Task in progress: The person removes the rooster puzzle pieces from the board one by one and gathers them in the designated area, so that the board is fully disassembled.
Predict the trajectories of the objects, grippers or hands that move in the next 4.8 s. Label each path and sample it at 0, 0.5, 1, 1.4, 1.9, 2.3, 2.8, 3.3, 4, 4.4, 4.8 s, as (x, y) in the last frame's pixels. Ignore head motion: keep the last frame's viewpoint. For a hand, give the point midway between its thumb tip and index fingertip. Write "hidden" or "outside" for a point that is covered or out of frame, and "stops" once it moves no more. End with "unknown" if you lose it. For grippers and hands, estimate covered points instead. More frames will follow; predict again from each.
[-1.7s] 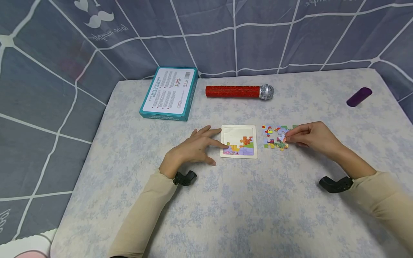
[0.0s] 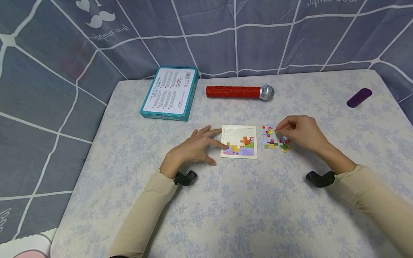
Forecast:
orange and green puzzle piece: (248, 141) (248, 141) (248, 141) (247, 142) (247, 141) (247, 140) (265, 140) (290, 141) (300, 144) stops
right hand: (276, 132) (258, 133) (249, 138) (249, 141) (250, 139) (250, 137) (266, 137) (294, 136) (302, 140) stops

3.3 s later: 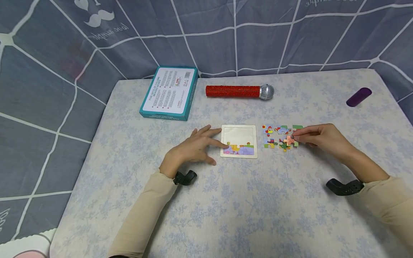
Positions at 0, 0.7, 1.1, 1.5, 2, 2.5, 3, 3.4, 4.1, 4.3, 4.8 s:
orange and green puzzle piece: (290, 140) (300, 144) stops
right hand: (293, 136) (302, 139) (302, 139) (302, 139) (302, 141) (274, 140) (232, 147) stops

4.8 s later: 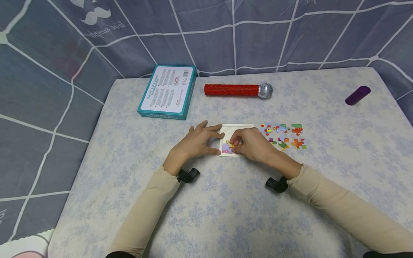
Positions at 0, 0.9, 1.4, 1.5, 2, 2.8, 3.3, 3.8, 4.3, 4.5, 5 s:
purple and pink corner puzzle piece: (227, 148) (247, 149) (268, 156) (269, 157) stops
right hand: (231, 147) (250, 147) (270, 154) (272, 155) (272, 155) (271, 154) (253, 147) (240, 149) (240, 150) (240, 150) (241, 145)

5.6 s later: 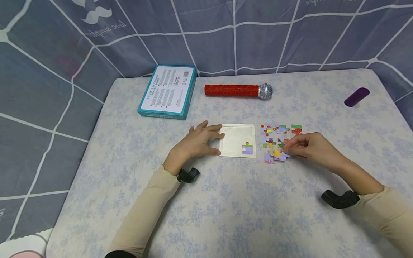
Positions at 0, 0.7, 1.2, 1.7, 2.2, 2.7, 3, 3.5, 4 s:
purple and green corner puzzle piece: (247, 149) (247, 149) (247, 149) (247, 149) (247, 149) (248, 149) (264, 151) (297, 156) (304, 159)
right hand: (282, 150) (289, 154) (283, 148) (256, 143) (247, 145) (248, 143) (264, 143) (296, 147) (302, 151)

